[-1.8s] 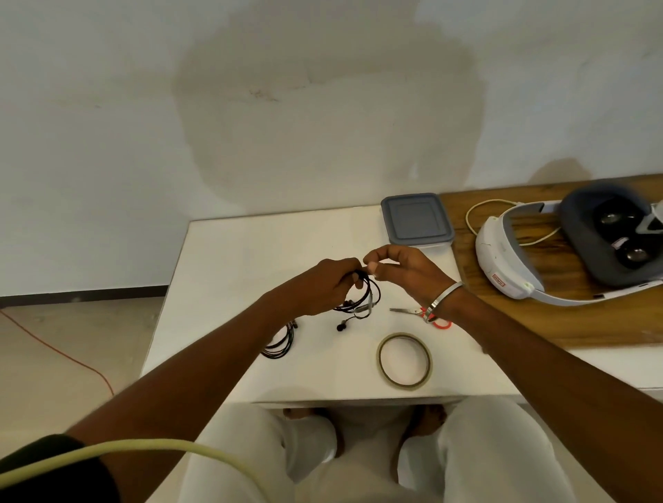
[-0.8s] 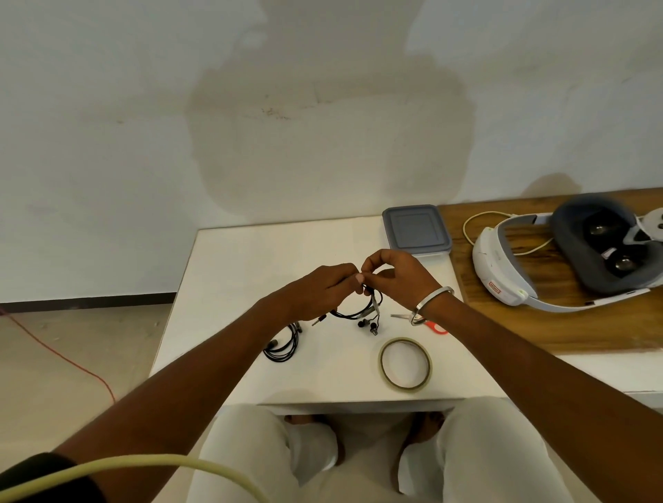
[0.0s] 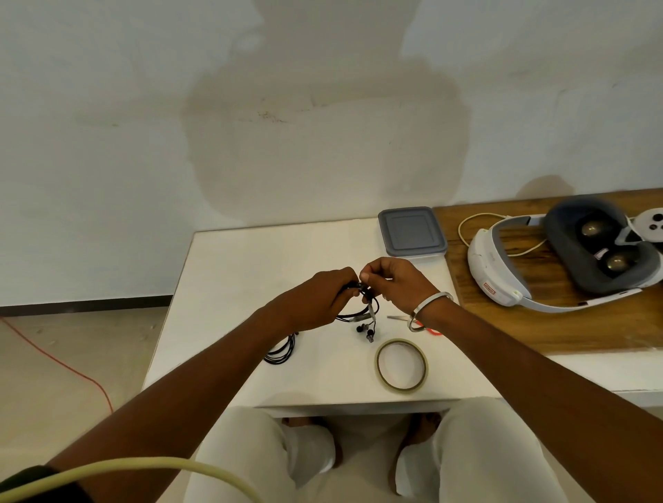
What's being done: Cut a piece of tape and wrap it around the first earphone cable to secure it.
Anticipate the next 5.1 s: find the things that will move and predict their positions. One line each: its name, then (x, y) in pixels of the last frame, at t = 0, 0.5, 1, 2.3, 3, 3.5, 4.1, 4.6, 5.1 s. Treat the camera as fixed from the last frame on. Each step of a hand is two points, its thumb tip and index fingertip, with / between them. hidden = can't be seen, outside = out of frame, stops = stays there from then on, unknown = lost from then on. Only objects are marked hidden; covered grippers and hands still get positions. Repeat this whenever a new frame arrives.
black earphones with long earbud leads: (355, 305) (360, 304) (362, 309) (354, 317) (361, 319) (378, 313) (399, 317) (398, 314) (352, 281)
left hand: (355, 288)/(352, 293) (357, 285)/(354, 279) (357, 293)/(360, 289) (350, 294)/(350, 297) (353, 303)/(356, 304) (371, 293)/(378, 286) (393, 245)/(388, 257) (383, 238)/(382, 254) (338, 273)/(342, 271)
right hand: (363, 274)/(360, 276) (362, 275)/(359, 283) (363, 292)/(359, 297) (353, 316)/(353, 307) (358, 312)/(365, 310) (373, 295)/(377, 296) (400, 303)/(404, 305) (401, 296)/(402, 298) (360, 270)/(363, 273)

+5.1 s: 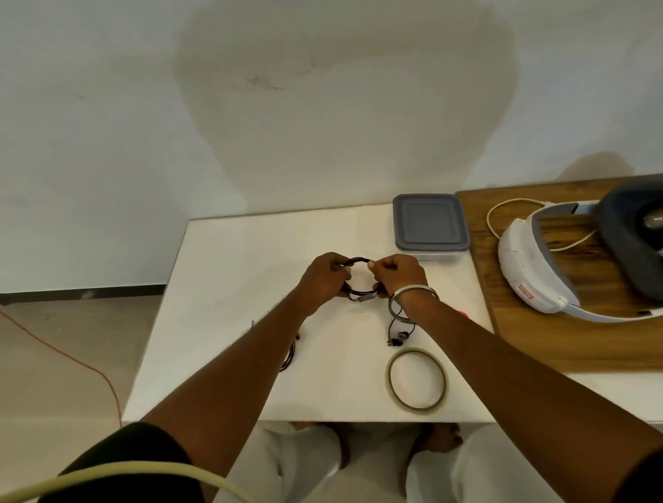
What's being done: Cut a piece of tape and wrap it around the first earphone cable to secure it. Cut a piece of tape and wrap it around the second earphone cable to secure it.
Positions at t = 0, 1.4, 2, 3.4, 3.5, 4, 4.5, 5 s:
black earphones with long earbud leads: (360, 280) (320, 284) stops
roll of clear tape: (416, 380) (416, 380) (420, 381) (406, 373) (405, 374) (407, 376) (395, 369) (381, 352)
left hand: (344, 270)/(349, 267) (328, 316)/(326, 301) (396, 366)/(390, 341) (380, 342)/(392, 329) (380, 343)/(392, 331) (380, 348)/(388, 331) (391, 355)/(388, 326) (370, 339)/(366, 312)
right hand: (370, 266)/(373, 270) (423, 286)/(415, 281) (423, 357)/(422, 341) (400, 343)/(398, 335) (399, 344)/(397, 337) (396, 344)/(393, 339) (397, 337)/(390, 329) (372, 346)/(376, 336)

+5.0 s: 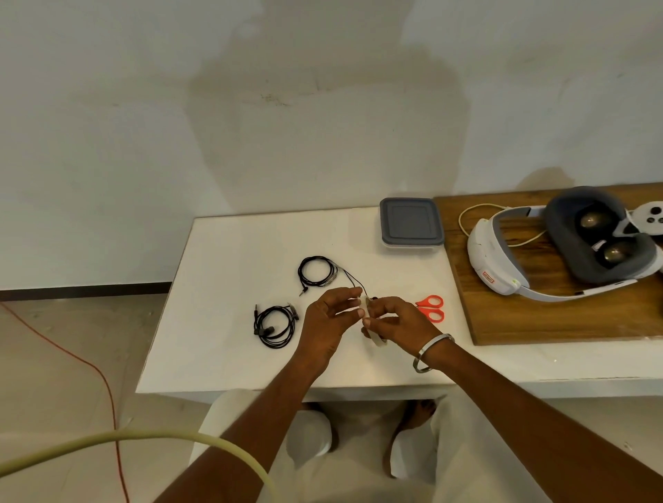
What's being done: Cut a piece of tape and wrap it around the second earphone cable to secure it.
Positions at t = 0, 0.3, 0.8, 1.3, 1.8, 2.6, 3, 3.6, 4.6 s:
roll of clear tape: (371, 323) (369, 318) (365, 328) (365, 331) (365, 334) (365, 349) (363, 350) (352, 358) (350, 359)
red-handled scissors: (425, 307) (425, 307) (425, 307) (425, 307) (425, 307) (416, 307) (397, 316) (386, 342) (388, 331)
left hand: (362, 313)/(358, 290) (365, 310)/(355, 281) (356, 309)/(345, 279) (358, 311)/(346, 282) (359, 312)/(346, 278) (360, 318)/(357, 282) (363, 320)/(361, 282) (363, 334)/(372, 293) (364, 333)/(372, 289)
right hand: (363, 319)/(366, 313) (367, 325)/(369, 320) (367, 344)/(367, 339) (370, 348)/(372, 343) (369, 350)/(368, 344) (420, 310)/(433, 299) (404, 326)/(407, 328) (389, 359)/(398, 357) (389, 342)/(402, 341)

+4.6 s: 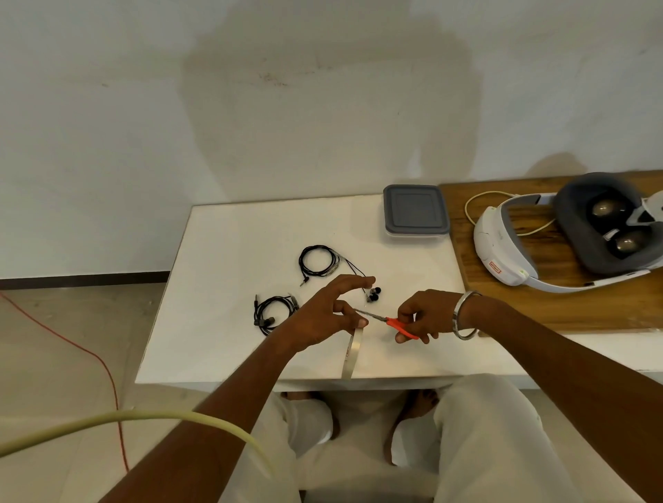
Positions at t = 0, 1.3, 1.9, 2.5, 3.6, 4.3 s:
roll of clear tape: (352, 352) (368, 343) (382, 347) (395, 351) (413, 340) (406, 349)
red-handled scissors: (392, 324) hidden (426, 298) stops
left hand: (366, 325)/(375, 280) (370, 313)/(368, 271) (373, 315)/(367, 276) (379, 323)/(373, 285) (385, 316)/(371, 271) (347, 307)/(335, 263)
right hand: (392, 334)/(405, 333) (388, 298)/(396, 296) (385, 324)/(375, 328) (396, 328)/(387, 332) (413, 319)/(417, 311) (362, 277)/(356, 277)

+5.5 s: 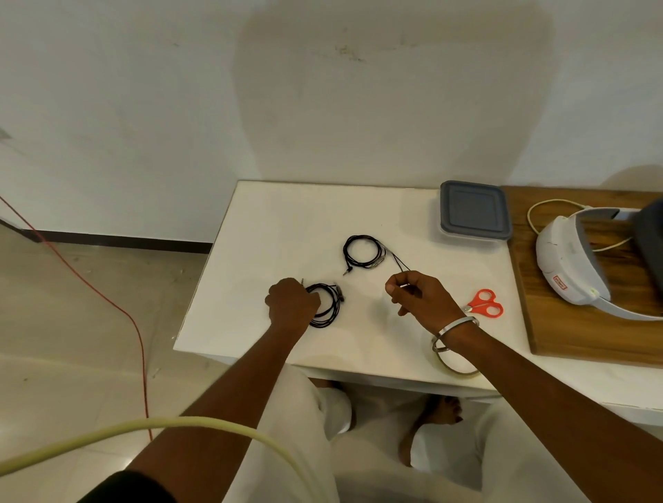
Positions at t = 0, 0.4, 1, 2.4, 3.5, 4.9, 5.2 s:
coiled black earphones: (322, 305) (328, 310) (333, 313) (370, 323) (384, 317) (380, 319) (377, 320)
left hand: (313, 295)/(302, 300) (309, 303)/(306, 306) (318, 298)/(314, 305) (370, 295)/(383, 267) (389, 297)/(392, 269) (386, 306)/(381, 295) (383, 308)/(381, 297)
right hand: (388, 283)/(387, 283) (384, 287)/(383, 286) (375, 290)/(373, 290) (374, 288)/(370, 292) (386, 287)/(384, 287) (385, 301)/(383, 301) (384, 304)/(382, 303)

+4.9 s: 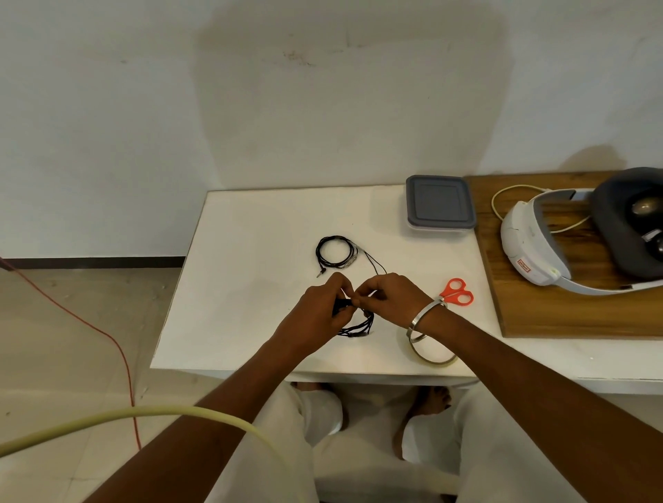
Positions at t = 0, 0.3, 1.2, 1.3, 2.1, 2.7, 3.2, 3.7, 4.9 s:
coiled black earphones: (353, 317) (351, 318) (347, 320) (346, 321) (345, 321) (344, 334) (350, 336) stops
left hand: (356, 304)/(351, 294) (354, 306)/(351, 296) (344, 305)/(340, 312) (343, 304)/(338, 313) (349, 300)/(345, 301) (348, 318)/(346, 316) (354, 315)/(344, 304) (328, 271)/(328, 254) (343, 267)/(340, 261)
right hand: (355, 299)/(355, 299) (355, 302)/(354, 302) (350, 303)/(348, 290) (350, 300)/(347, 288) (355, 303)/(343, 292) (355, 315)/(346, 313) (355, 311)/(348, 291) (382, 277)/(392, 268) (415, 252)/(399, 247)

